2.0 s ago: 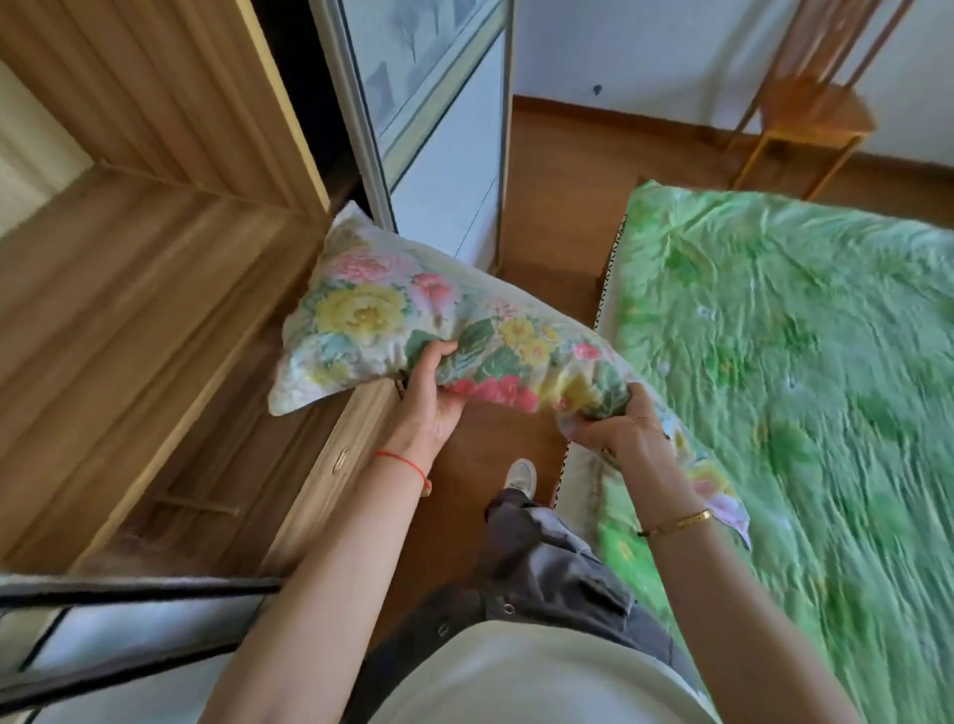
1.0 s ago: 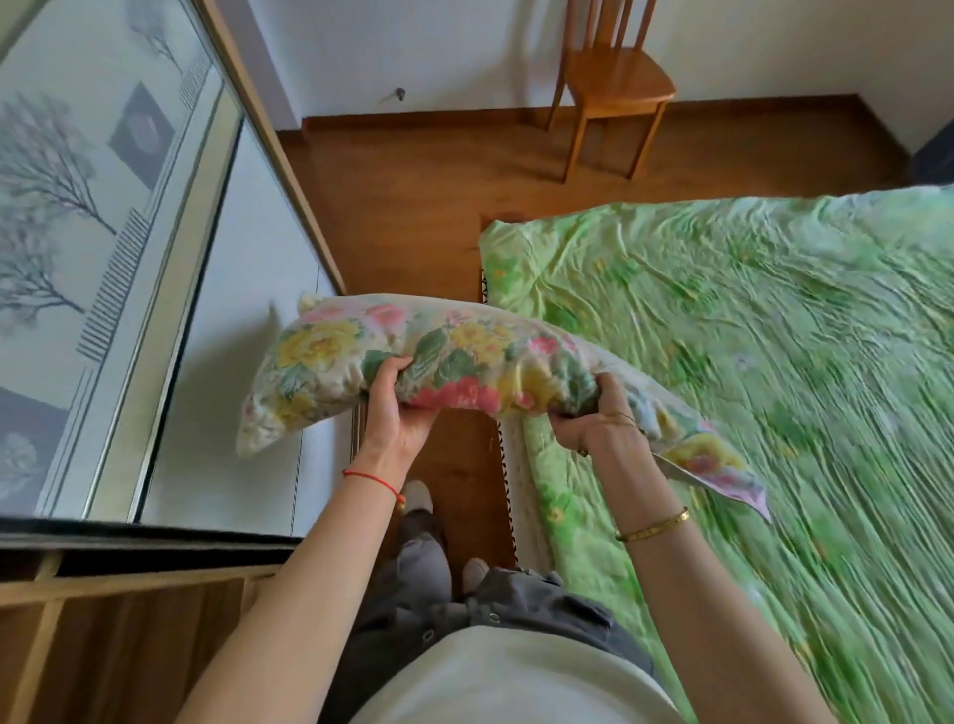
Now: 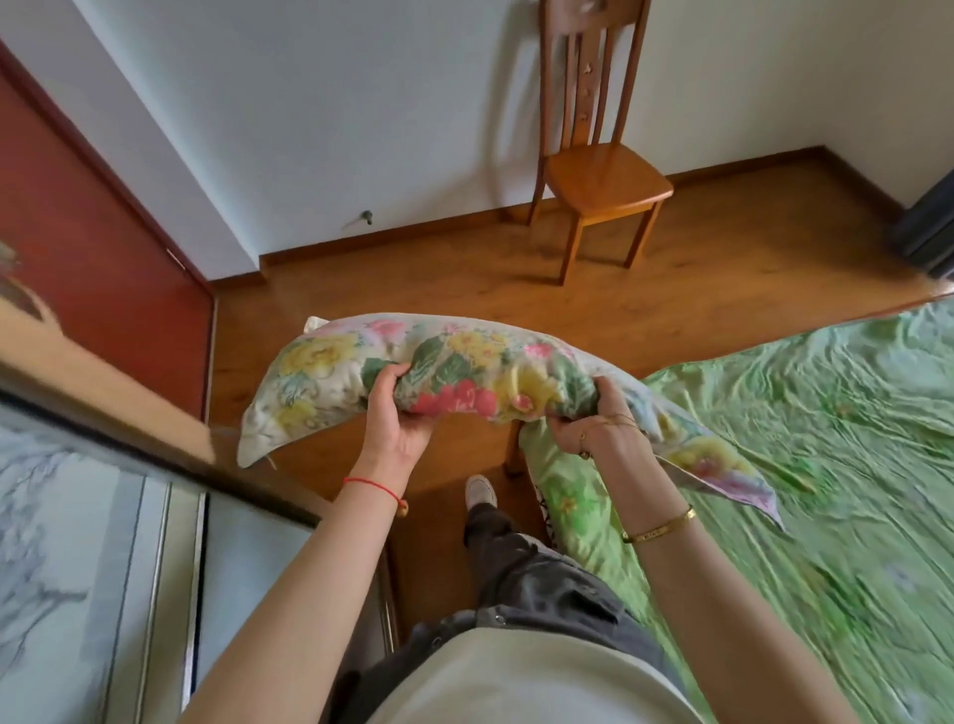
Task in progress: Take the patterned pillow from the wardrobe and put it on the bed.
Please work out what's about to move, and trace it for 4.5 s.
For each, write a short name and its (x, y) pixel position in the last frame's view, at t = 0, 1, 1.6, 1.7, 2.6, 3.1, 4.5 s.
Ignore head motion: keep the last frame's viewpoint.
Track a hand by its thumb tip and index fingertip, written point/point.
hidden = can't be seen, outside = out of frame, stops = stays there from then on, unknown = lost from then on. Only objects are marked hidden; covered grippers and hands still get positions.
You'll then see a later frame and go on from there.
floral patterned pillow: (499, 367) (521, 132) (656, 109) (688, 100) (942, 51) outside outside
left hand: (411, 363)/(418, 352) (470, 115)/(480, 117) (623, 80)/(630, 84) (656, 69)/(662, 73) (919, 20)/(925, 27) outside outside
right hand: (583, 371)/(559, 378) (566, 142)/(555, 151) (694, 127)/(680, 140) (727, 120)/(712, 132) outside/(953, 84) outside outside

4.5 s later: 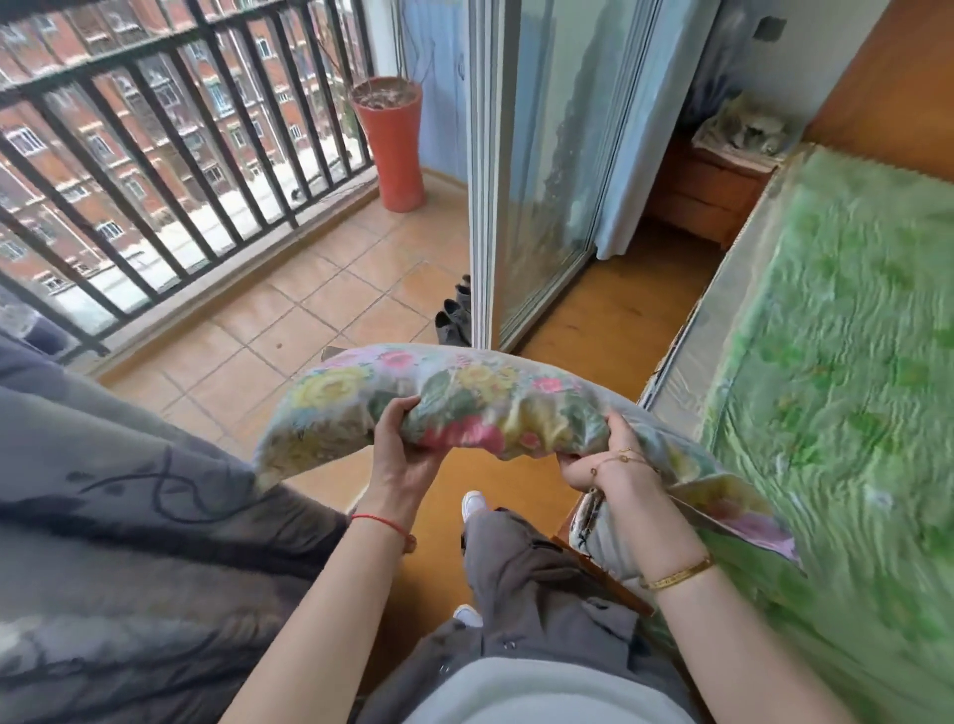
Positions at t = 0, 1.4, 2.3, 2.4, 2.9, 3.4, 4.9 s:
floral patterned pillow: (510, 403) (699, 184) (812, 108) (831, 101) (910, 70) outside (936, 165)
left hand: (429, 398)/(437, 387) (655, 161)/(668, 158) (781, 82)/(790, 88) (798, 75)/(808, 80) (874, 48)/(885, 49) (925, 56)/(929, 53) (907, 179)/(908, 180)
right hand: (591, 401)/(575, 413) (759, 201)/(738, 217) (855, 129)/(839, 132) (874, 121)/(853, 134) (951, 89)/(935, 96) outside outside/(953, 200)

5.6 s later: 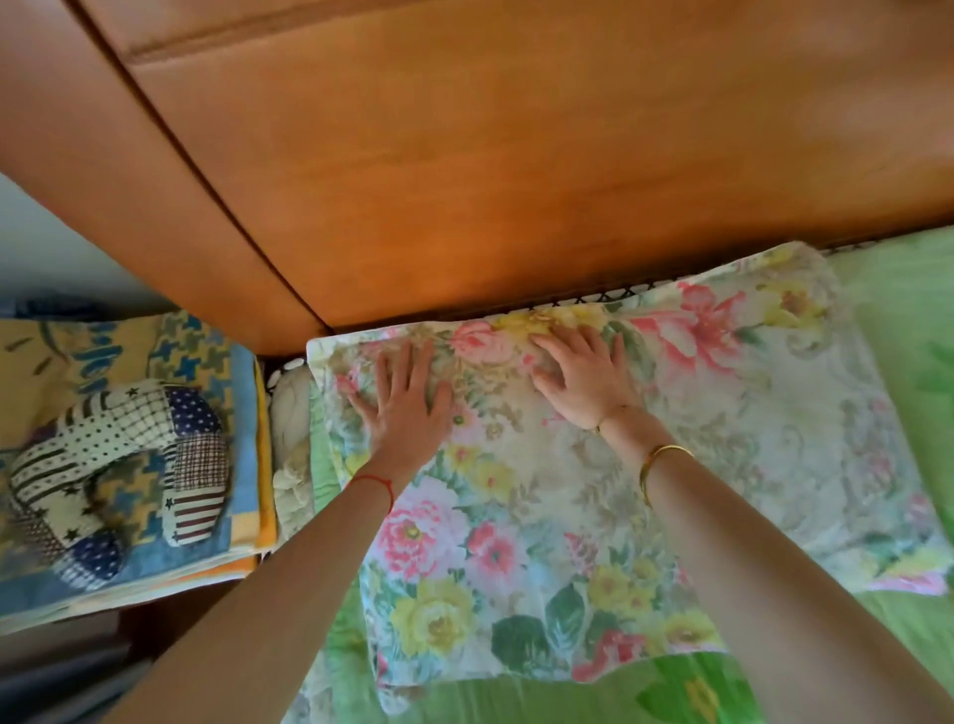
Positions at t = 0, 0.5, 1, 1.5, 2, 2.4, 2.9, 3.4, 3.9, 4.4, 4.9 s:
floral patterned pillow: (604, 478) (592, 468) (580, 470) (579, 450) (596, 447) (589, 446) (589, 434) (600, 437) (597, 445) (584, 443) (588, 446)
left hand: (444, 379)/(425, 338) (439, 364)/(426, 334) (483, 329)/(474, 336) (491, 317)/(490, 292) (596, 581)/(596, 517) (611, 666)/(615, 652) (577, 622)/(581, 632) (490, 657)/(498, 648) (486, 675)/(509, 679) (626, 612)/(638, 624) (626, 618)/(639, 627)
right hand: (534, 368)/(534, 336) (629, 313)/(645, 296) (743, 315)/(779, 306) (764, 298)/(782, 279) (734, 418)/(750, 377) (791, 564)/(795, 561) (779, 567)/(782, 569) (689, 611)/(695, 615) (715, 618)/(704, 641) (845, 581)/(824, 578) (908, 582)/(944, 600)

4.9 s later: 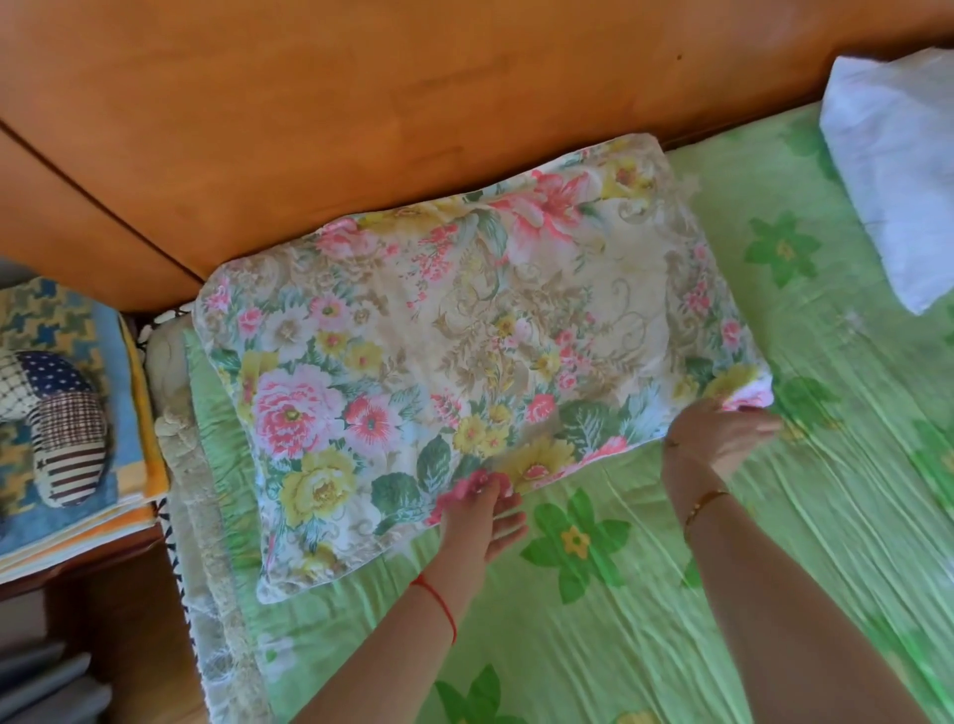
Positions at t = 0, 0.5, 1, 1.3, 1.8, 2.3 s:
left hand: (500, 484)/(513, 490) (390, 335)/(364, 283) (338, 311)/(305, 275) (338, 300)/(316, 262) (359, 353)/(327, 306) (340, 434)/(321, 386)
right hand: (723, 409)/(753, 419) (471, 311)/(463, 266) (561, 227)/(589, 193) (581, 230)/(590, 203) (531, 314)/(538, 267) (625, 402)/(647, 351)

